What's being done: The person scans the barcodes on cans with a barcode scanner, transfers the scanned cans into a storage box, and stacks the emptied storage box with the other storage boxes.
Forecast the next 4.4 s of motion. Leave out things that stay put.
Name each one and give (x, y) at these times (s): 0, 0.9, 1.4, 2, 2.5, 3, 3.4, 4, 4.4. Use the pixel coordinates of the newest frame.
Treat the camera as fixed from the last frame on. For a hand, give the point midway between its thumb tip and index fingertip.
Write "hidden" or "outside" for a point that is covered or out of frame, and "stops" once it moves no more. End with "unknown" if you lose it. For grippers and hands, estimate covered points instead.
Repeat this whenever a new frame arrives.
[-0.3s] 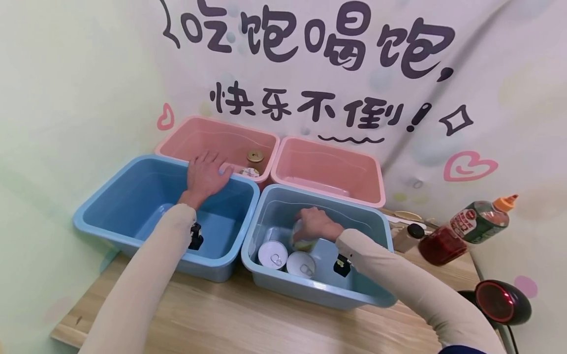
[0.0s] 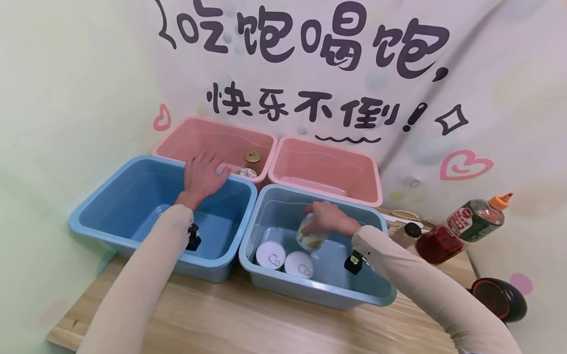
yellow-label can with white pull-tab lid: (311, 233) (346, 223) (380, 220) (413, 227) (445, 247) (460, 272) (465, 279) (466, 282) (462, 272)
right hand: (302, 224) (338, 216) (370, 212) (406, 217) (439, 238) (456, 260) (462, 267) (466, 271) (460, 261)

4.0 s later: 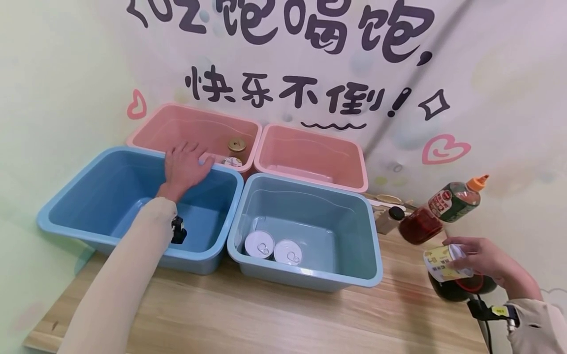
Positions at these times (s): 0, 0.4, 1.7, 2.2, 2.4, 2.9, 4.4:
yellow-label can with white pull-tab lid: (447, 263) (443, 253) (394, 187) (371, 172) (356, 166) (341, 173) hidden
right hand: (446, 253) (441, 243) (385, 179) (361, 162) (347, 158) (333, 164) (325, 183)

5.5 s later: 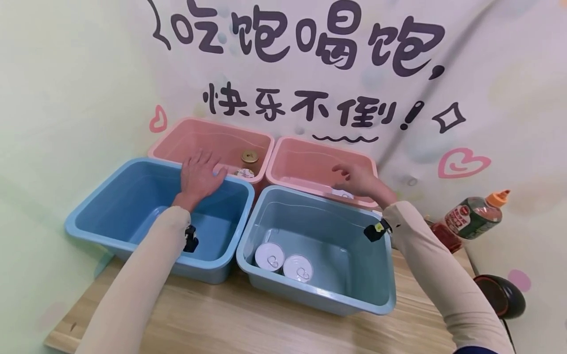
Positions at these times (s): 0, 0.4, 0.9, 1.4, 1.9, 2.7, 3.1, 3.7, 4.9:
green-label can with white pull-tab lid: (298, 268) (298, 268) (298, 268) (298, 268) (298, 267) (298, 267) (298, 266) (301, 259) (302, 254)
right hand: (330, 179) (316, 194) (297, 226) (288, 252) (286, 264) (286, 264) (285, 266) (292, 254) (293, 255)

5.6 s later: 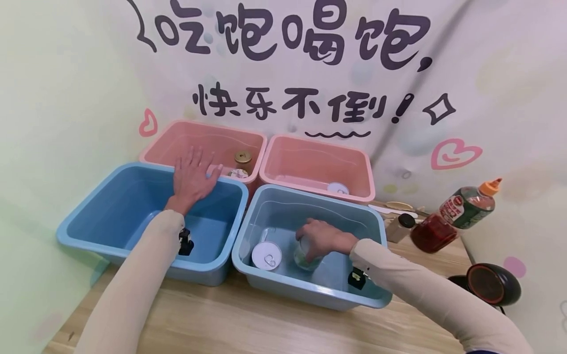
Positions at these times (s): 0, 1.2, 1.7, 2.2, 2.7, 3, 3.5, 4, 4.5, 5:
green-label can with white pull-tab lid: (307, 253) (360, 227) (398, 227) (426, 242) (442, 260) (447, 266) (442, 253) (423, 221) (378, 179) (342, 170)
right hand: (300, 252) (356, 228) (394, 230) (423, 243) (440, 258) (444, 264) (440, 251) (419, 218) (375, 179) (337, 167)

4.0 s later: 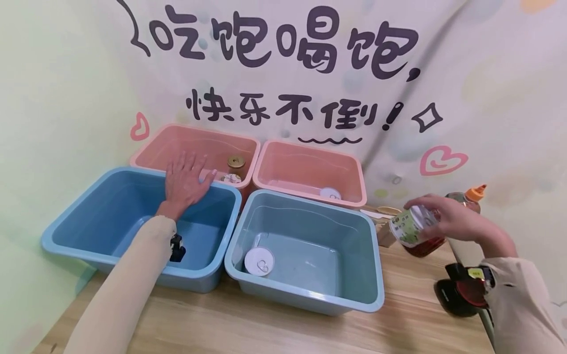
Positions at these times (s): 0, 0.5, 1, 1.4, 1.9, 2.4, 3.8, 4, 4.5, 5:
green-label can with white pull-tab lid: (413, 225) (370, 184) (334, 175) (316, 181) (305, 185) (307, 188) hidden hidden hidden hidden
right hand: (409, 222) (367, 184) (330, 172) (311, 178) (300, 188) (301, 190) (288, 190) (281, 203) (266, 238) (255, 255)

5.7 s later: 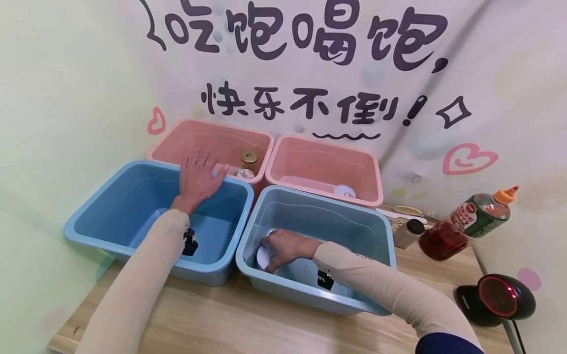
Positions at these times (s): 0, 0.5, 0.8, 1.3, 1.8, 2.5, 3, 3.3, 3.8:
orange-yellow-label can with white pull-tab lid: (269, 256) (277, 251) (280, 250) (281, 250) (285, 254) (306, 239) (334, 219) (364, 214) (403, 217)
right hand: (261, 259) (271, 256) (272, 257) (271, 257) (278, 256) (300, 238) (330, 220) (359, 216) (399, 218)

